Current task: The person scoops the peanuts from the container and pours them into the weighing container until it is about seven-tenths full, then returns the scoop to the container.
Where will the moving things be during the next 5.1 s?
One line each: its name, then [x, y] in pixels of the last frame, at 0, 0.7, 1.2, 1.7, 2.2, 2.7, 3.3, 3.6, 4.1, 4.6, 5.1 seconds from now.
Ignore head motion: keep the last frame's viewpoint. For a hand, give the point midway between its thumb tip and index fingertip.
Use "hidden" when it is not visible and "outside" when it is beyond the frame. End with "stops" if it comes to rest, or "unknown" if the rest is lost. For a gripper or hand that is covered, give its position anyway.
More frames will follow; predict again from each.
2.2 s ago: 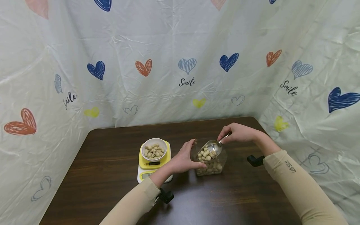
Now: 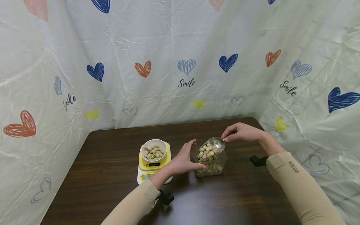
metal scoop: [215, 146] [216, 144] [214, 143] [202, 141] [187, 138] [176, 137] [171, 139] [170, 138] [171, 137] [180, 133] [210, 131]
scoopful of peanuts: [208, 151] [208, 148] [205, 148] [195, 145] [180, 141] [170, 140] [166, 143] [160, 146] [154, 151] stops
left hand: [206, 153] [196, 151] [169, 151] [153, 152] stops
right hand: [228, 139] [231, 139] [230, 139] [219, 138] [203, 136] [192, 134] [186, 135] [185, 134] [186, 133] [197, 129] [227, 126]

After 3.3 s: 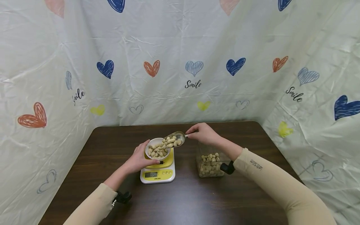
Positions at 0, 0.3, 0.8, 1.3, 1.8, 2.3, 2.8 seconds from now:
metal scoop: [177, 138] [176, 138] [177, 136] [186, 133] [216, 132] [217, 150] [212, 156]
scoopful of peanuts: [170, 142] [165, 145] [159, 149] stops
right hand: [192, 135] [190, 134] [192, 133] [203, 129] [233, 128] [231, 143] [225, 149]

